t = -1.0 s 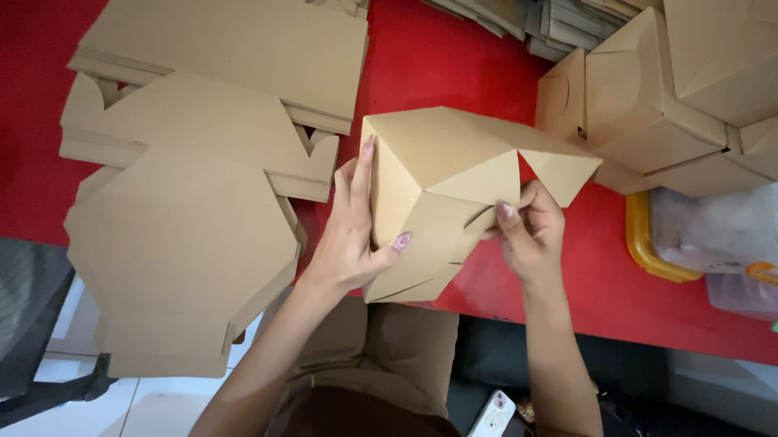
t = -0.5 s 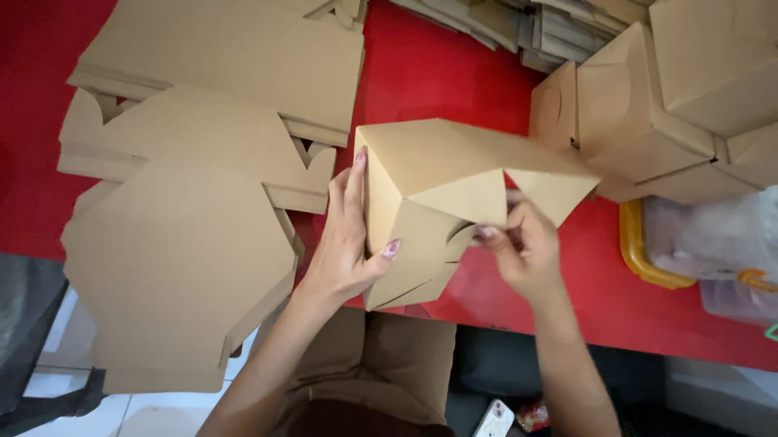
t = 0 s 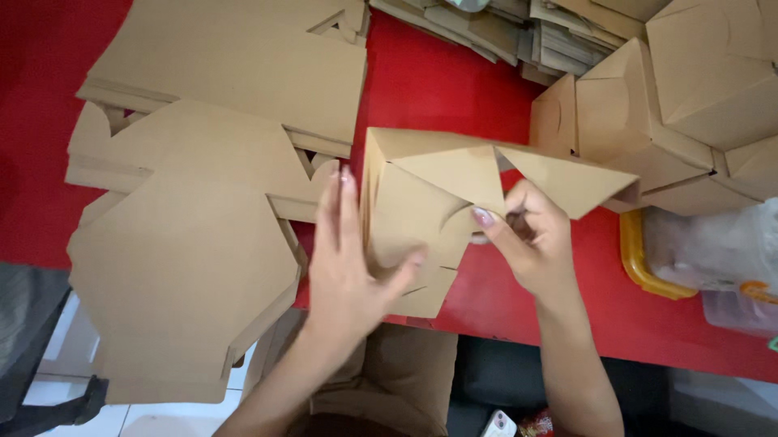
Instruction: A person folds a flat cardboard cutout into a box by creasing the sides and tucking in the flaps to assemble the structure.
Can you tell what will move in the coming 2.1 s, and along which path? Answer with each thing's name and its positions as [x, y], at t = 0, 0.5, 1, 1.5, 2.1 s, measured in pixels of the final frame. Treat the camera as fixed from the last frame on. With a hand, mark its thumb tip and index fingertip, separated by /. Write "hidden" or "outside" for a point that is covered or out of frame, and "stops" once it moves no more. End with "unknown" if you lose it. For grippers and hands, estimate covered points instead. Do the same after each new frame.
partly folded brown cardboard box: [452, 194] [442, 191] [446, 188] stops
left hand: [424, 247]/[345, 170] [414, 234]/[362, 176] [415, 246]/[372, 171] [406, 245]/[361, 167] [407, 248]/[367, 168]
right hand: [484, 213]/[503, 226] [443, 209]/[483, 225] [450, 216]/[494, 219] [440, 218]/[488, 219] [445, 219]/[449, 225]

